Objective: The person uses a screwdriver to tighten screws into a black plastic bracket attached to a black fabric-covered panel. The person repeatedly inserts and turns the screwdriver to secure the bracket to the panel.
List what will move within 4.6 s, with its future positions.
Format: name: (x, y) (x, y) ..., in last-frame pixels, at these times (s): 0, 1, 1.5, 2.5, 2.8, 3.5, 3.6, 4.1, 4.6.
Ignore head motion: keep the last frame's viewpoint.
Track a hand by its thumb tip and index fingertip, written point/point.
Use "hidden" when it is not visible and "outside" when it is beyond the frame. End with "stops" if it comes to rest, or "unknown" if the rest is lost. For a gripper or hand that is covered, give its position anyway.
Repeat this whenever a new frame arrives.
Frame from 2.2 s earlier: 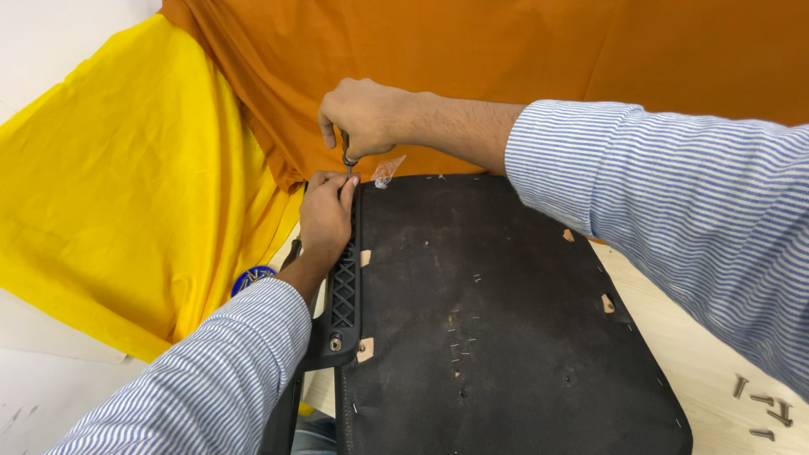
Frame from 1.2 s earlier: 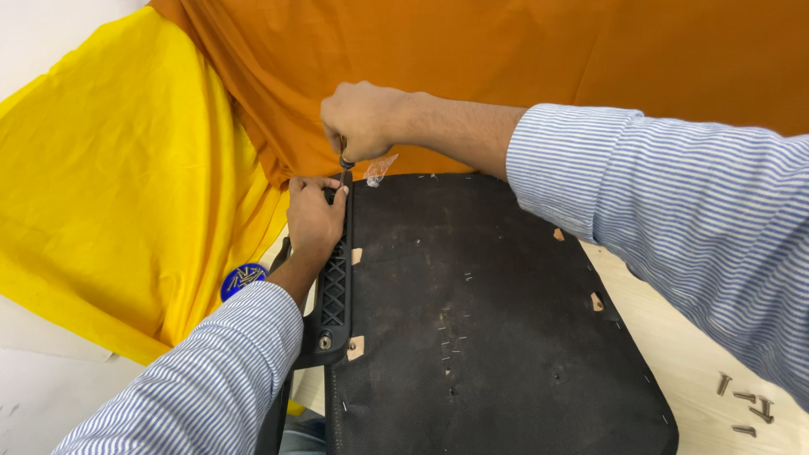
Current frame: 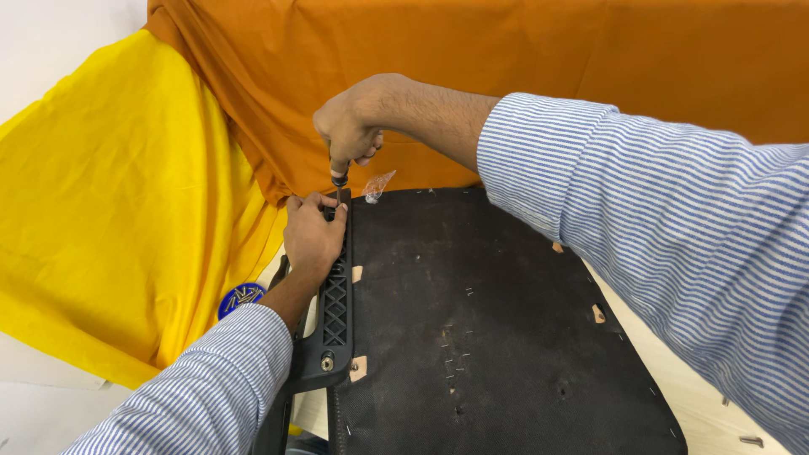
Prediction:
left hand: (344, 208)/(332, 208) (344, 210)/(332, 212) (345, 206)/(332, 207) (354, 219)/(317, 202) (355, 218)/(319, 202) (351, 215)/(329, 209) (352, 216)/(330, 209) (351, 215)/(331, 210) (356, 217)/(332, 197)
right hand: (343, 174)/(369, 161) (334, 177)/(354, 167) (345, 164)/(338, 163) (349, 172)/(339, 170) (344, 174)/(337, 165) (338, 167)/(328, 173) (343, 167)/(334, 171) (346, 166)/(350, 164) (350, 159)/(360, 166)

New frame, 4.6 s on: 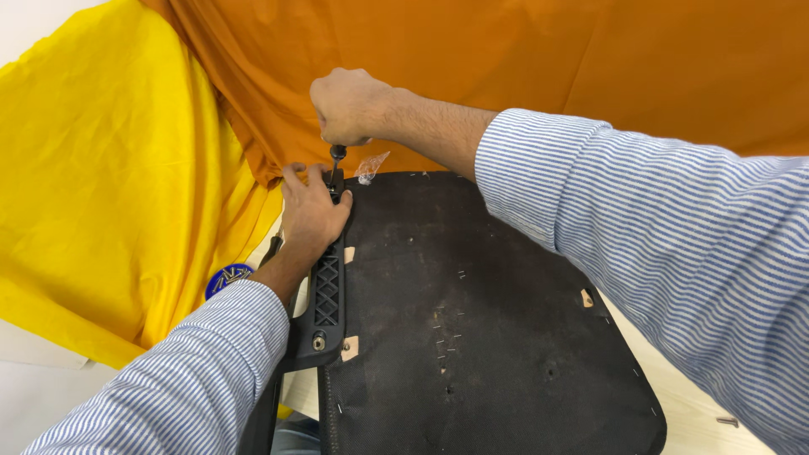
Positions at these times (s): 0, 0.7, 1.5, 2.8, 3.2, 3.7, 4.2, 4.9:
left hand: (348, 194)/(324, 173) (335, 167)/(337, 169) (334, 172)/(339, 169) (333, 193)/(340, 177) (342, 183)/(335, 171) (341, 172)/(338, 170) stops
right hand: (343, 132)/(353, 140) (328, 141)/(340, 140) (321, 135)/(315, 126) (367, 153)/(366, 141) (348, 141)/(340, 134) (345, 130)/(347, 117) (331, 135)/(356, 122) (323, 139)/(349, 135)

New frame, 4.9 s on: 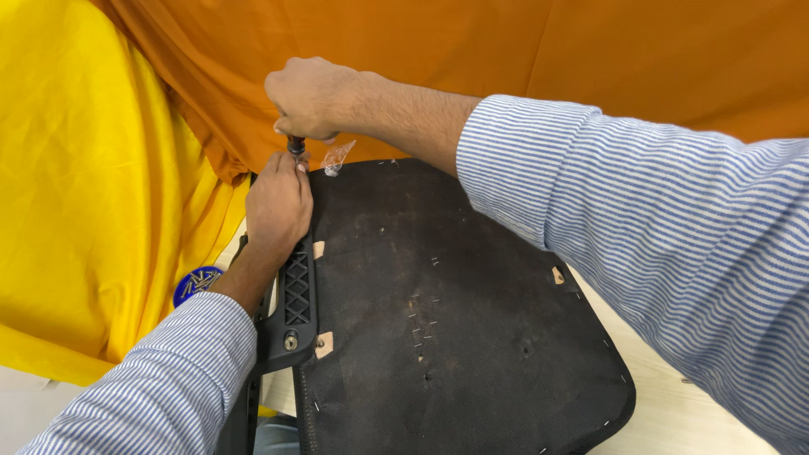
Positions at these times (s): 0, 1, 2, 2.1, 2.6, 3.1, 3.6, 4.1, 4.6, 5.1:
left hand: (301, 163)/(299, 163) (309, 160)/(303, 158) (301, 166)/(300, 162) (308, 178)/(297, 159) (318, 191)/(282, 158) (316, 184)/(284, 157) (292, 178)/(271, 166) (293, 187)/(266, 170) (306, 171)/(292, 158) (303, 154)/(294, 149)
right hand: (284, 129)/(312, 123) (300, 120)/(298, 110) (291, 117)/(318, 125) (296, 113)/(327, 127) (302, 115)/(333, 124) (287, 118)/(317, 121) (307, 110)/(330, 117) (312, 130)/(319, 123) (303, 140)/(292, 141) (288, 109)/(301, 84)

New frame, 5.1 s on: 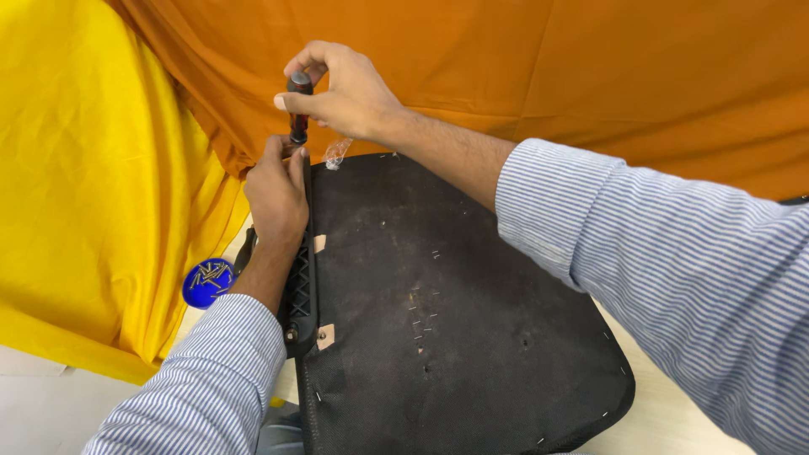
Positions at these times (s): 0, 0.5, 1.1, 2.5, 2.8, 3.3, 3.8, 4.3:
black and red screwdriver: (298, 123) (278, 113) (292, 126) (299, 143) (298, 134) (300, 137) (297, 134) (291, 136)
left hand: (302, 147)/(293, 142) (294, 144)/(275, 144) (304, 150)/(283, 150) (313, 173)/(295, 162) (322, 182)/(288, 160) (331, 190)/(275, 177) stops
right hand: (285, 101)/(298, 75) (261, 104)/(281, 65) (258, 33)/(306, 45) (303, 133)/(304, 118) (311, 132)/(299, 133) (297, 121)/(297, 117) (285, 106)/(308, 112) (280, 118)/(286, 104)

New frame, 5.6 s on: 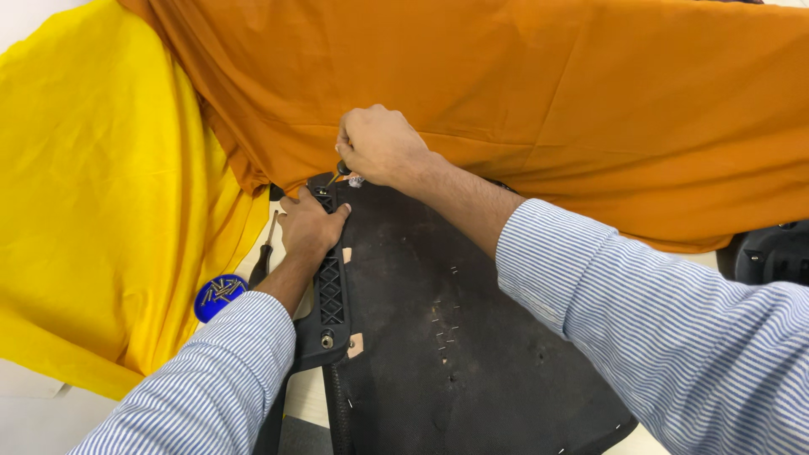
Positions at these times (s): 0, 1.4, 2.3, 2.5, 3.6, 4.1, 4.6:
black and red screwdriver: (344, 166) (324, 151) (336, 153) (333, 150) (325, 154) (341, 161) (344, 153)
left hand: (348, 210)/(302, 193) (347, 203)/(306, 181) stops
right hand: (340, 145)/(349, 148) (329, 148)/(316, 145) (337, 149)/(318, 134) (345, 146)/(323, 143) (336, 145)/(316, 143) (343, 148)/(341, 134) (360, 149)/(339, 148)

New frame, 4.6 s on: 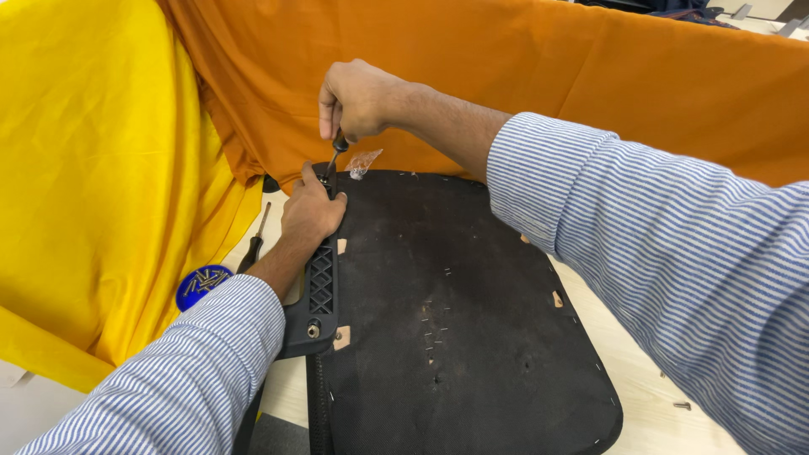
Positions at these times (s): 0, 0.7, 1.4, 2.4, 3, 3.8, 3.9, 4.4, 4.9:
black and red screwdriver: (341, 139) (340, 140) (341, 122) (335, 135) (330, 140) (326, 143) (322, 143) (333, 140) (337, 136)
left hand: (343, 198)/(301, 165) (343, 176)/(320, 133) (362, 109)/(341, 87) (350, 130)/(340, 116) (345, 148)/(338, 146) (337, 171)/(315, 152) (332, 182)/(306, 161) (316, 175)/(308, 156) (312, 170)/(305, 157)
right hand: (358, 137)/(337, 134) (344, 143)/(337, 112) (343, 201)/(362, 175) (357, 270)/(358, 237) (360, 267)/(362, 235) (316, 124)/(330, 129) (327, 129)/(324, 138) (311, 113)/(347, 117) (329, 117)/(342, 118)

